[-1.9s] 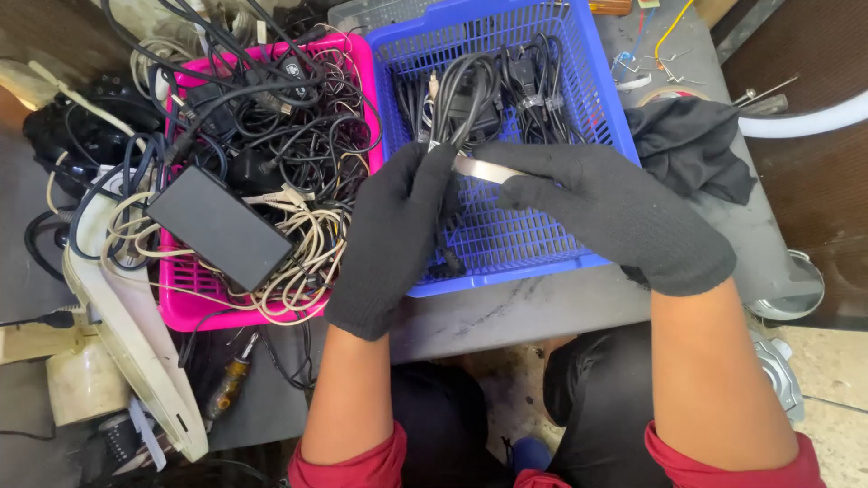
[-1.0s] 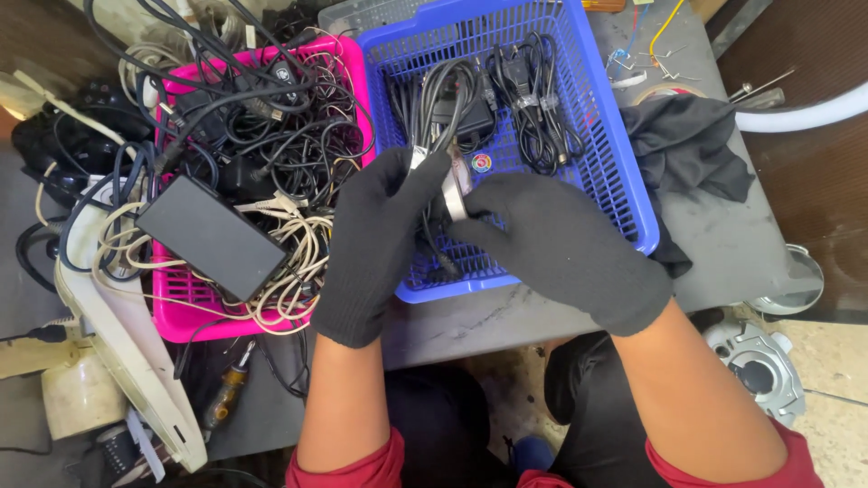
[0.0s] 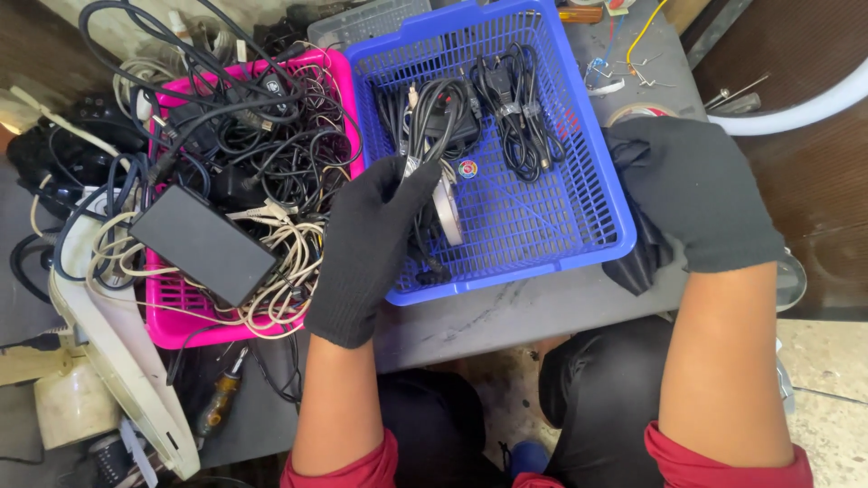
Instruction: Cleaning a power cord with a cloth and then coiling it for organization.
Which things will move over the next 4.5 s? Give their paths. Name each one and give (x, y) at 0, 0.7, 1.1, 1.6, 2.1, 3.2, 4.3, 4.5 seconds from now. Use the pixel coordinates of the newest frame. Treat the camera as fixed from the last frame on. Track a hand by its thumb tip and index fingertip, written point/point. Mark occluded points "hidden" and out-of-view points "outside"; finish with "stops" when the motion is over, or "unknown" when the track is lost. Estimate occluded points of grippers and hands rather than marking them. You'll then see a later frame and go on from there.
black cloth: (643, 197) (611, 102) (608, 79) stops
tape roll with red-printed core: (640, 119) (644, 137) (646, 144) (660, 123) stops
left hand: (435, 165)/(397, 208) (434, 165)/(395, 209) (431, 164)/(406, 208) (433, 167)/(410, 210) (432, 163)/(424, 199) (434, 159)/(396, 207) (413, 173)/(390, 200) (411, 174)/(394, 200)
right hand: (637, 151)/(611, 154) (597, 118)/(584, 97) (689, 159)/(650, 151) (630, 188)/(626, 191) (611, 168)/(620, 161) (605, 185)/(611, 180) (573, 188)/(528, 133) (580, 199)/(529, 120)

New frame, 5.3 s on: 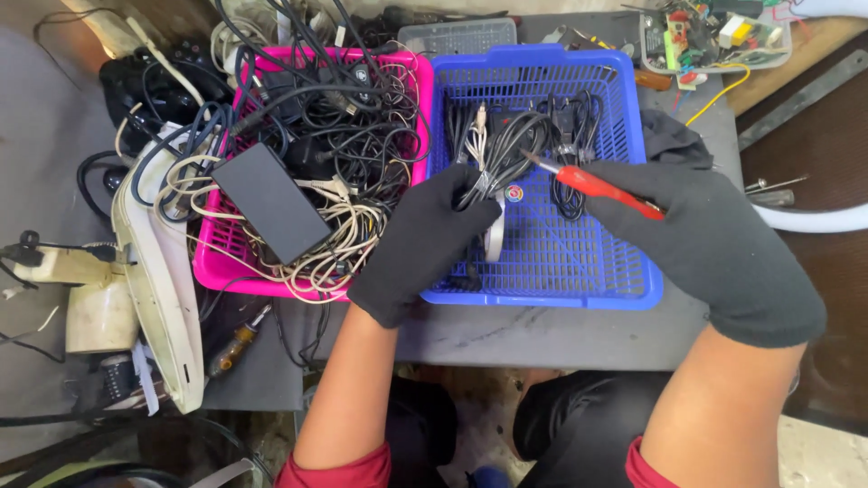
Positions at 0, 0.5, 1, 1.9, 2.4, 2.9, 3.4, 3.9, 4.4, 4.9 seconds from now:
black coiled power cord: (488, 180) (495, 184) (500, 188) (504, 194) (498, 187) (482, 178) (480, 175) (482, 163) (478, 162) (457, 168)
thin clear tape roll: (495, 228) (504, 230) (504, 238) (525, 238) (511, 235) (497, 227) (493, 222) (494, 215) (495, 206) (487, 192)
red utility knife: (597, 186) (597, 218) (576, 212) (572, 206) (567, 208) (554, 196) (546, 191) (542, 184) (585, 167) (562, 215)
left hand: (496, 204)/(493, 204) (492, 218)/(493, 202) (493, 227)/(483, 233) (531, 221)/(502, 185) (534, 214)/(479, 216) (511, 200)/(487, 196) (503, 191)/(476, 208) (500, 179)/(477, 197) (493, 180)/(487, 172) (494, 186)/(458, 198)
right hand: (606, 214)/(576, 169) (583, 254)/(580, 204) (560, 227)/(564, 214) (555, 219)/(569, 207) (553, 222)/(565, 213) (530, 199)/(545, 205) (518, 197)/(543, 211) (513, 188)/(545, 204) (553, 155)/(582, 206) (567, 241)/(570, 230)

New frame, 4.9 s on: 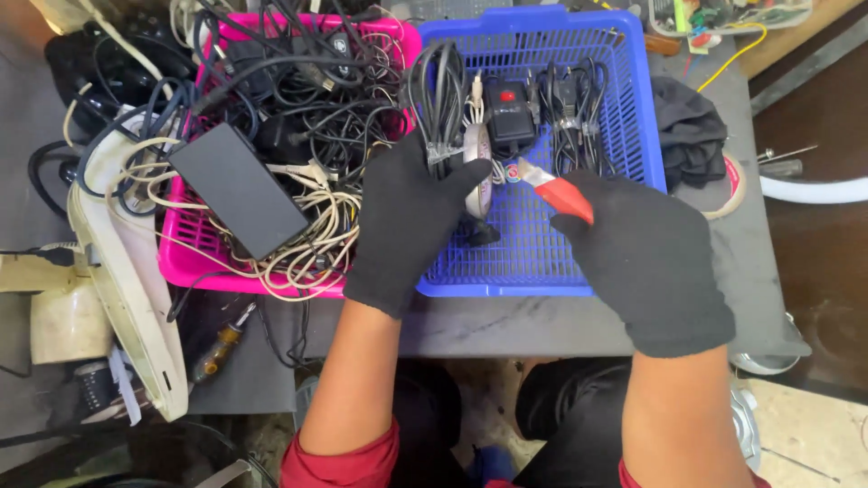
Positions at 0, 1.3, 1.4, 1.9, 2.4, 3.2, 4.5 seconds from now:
black coiled power cord: (443, 146) (471, 157) (473, 157) (467, 141) (474, 149) (488, 157) (471, 191)
thin clear tape roll: (477, 172) (493, 204) (496, 198) (481, 188) (481, 195) hidden (461, 158)
red utility knife: (559, 194) (579, 244) stops
left hand: (484, 165)/(446, 179) (501, 173)/(469, 180) (489, 163)/(469, 189) (464, 148)/(475, 163) (473, 154)/(472, 210) (469, 152)/(489, 120) (495, 198)/(483, 265)
right hand: (564, 221)/(568, 210) (513, 151)/(515, 183) (517, 153)/(512, 177) (505, 167)/(495, 180) (510, 159)/(503, 169) (499, 162)/(490, 148) (533, 180)/(539, 203)

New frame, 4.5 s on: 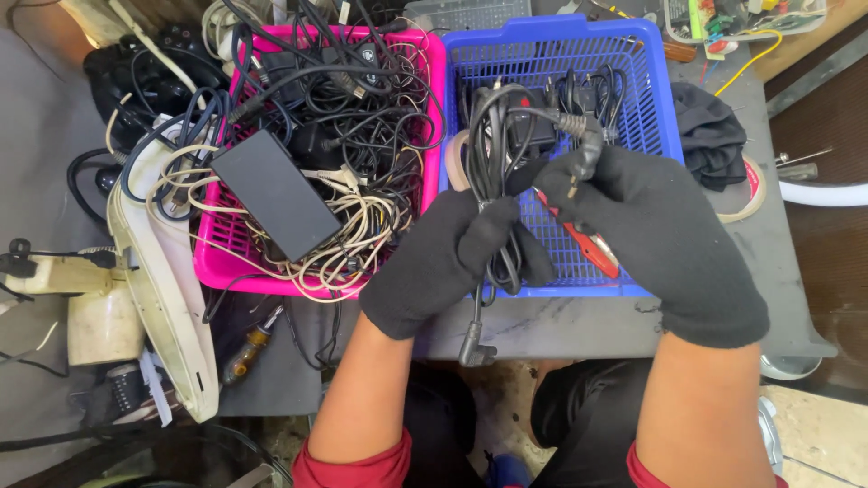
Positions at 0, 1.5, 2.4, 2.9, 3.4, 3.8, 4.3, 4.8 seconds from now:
black coiled power cord: (491, 197) (511, 209) (509, 201) (510, 209) (509, 208) (511, 198) stops
left hand: (517, 202)/(503, 268) (522, 222)/(484, 255) (525, 211)/(535, 248) (514, 219)/(522, 241) (522, 219)/(535, 236) (520, 216)/(489, 250) (532, 200)/(527, 248) (529, 205)/(494, 250)
right hand: (552, 185)/(557, 208) (553, 187)/(552, 124) (543, 186)/(547, 150) (553, 214)/(573, 180) (550, 197)/(570, 159) (551, 203)/(582, 161) (546, 177)/(563, 130) (542, 173)/(562, 132)

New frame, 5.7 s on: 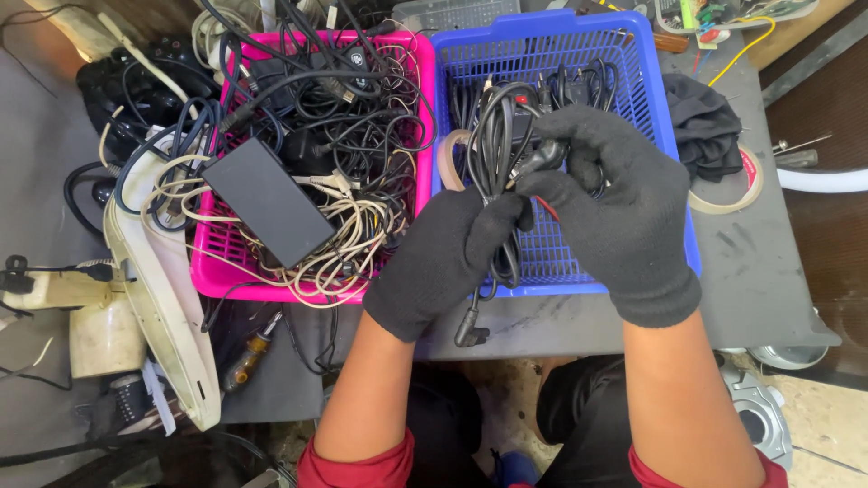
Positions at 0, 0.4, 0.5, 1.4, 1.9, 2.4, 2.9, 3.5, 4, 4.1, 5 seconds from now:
black coiled power cord: (492, 192) (493, 192) (493, 192) (501, 190) (497, 196) (498, 202) (493, 187) (491, 190) (501, 201) (503, 202) (508, 215)
left hand: (510, 199)/(525, 239) (514, 205)/(497, 254) (509, 206)/(480, 247) (521, 197)/(504, 236) (519, 206)/(496, 249) (515, 216)/(493, 259) (513, 191)/(508, 203) (512, 196)/(490, 235) (523, 214)/(478, 255) (527, 219)/(483, 256) (530, 229)/(486, 268)
right hand: (532, 170)/(546, 125) (528, 168)/(545, 127) (523, 171)/(547, 127) (541, 162)/(555, 119) (523, 172)/(547, 131) (525, 187)/(554, 150) (534, 155)/(535, 94) (551, 150)/(552, 78) (545, 157)/(544, 107) (541, 162)/(542, 99) (541, 157)/(534, 199)

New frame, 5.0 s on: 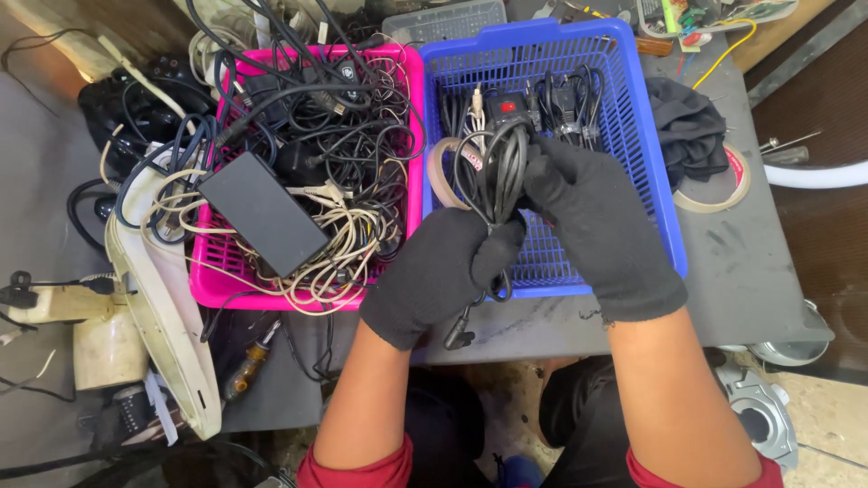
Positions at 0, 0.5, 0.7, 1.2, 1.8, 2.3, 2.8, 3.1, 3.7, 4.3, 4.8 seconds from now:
black coiled power cord: (496, 217) (511, 224) (519, 221) (527, 209) (575, 164) (500, 167) (482, 171) (490, 160) (494, 162) (507, 174) (558, 135)
black rectangular power adapter: (264, 214) (264, 214) (264, 214) (264, 214) (264, 214) (264, 214) (264, 214) (264, 214) (264, 214) (258, 193) (227, 198)
left hand: (519, 229)/(478, 269) (523, 245)/(507, 261) (523, 248)/(507, 255) (536, 228)/(531, 189) (465, 191)/(429, 117) (465, 160)/(456, 132) (473, 156)/(468, 117) (461, 159)/(452, 113) (415, 190)/(409, 149) (321, 183)/(167, 160) (307, 212)/(141, 134)
right hand: (523, 159)/(521, 200) (575, 94)/(471, 161) (562, 100)/(510, 171) (609, 97)/(590, 164) (673, 110)/(661, 99) (601, 125)/(592, 109) (481, 190)/(485, 146) (487, 191)/(483, 164) (486, 188)/(483, 178) (478, 190)/(487, 161) (511, 142)/(514, 123)

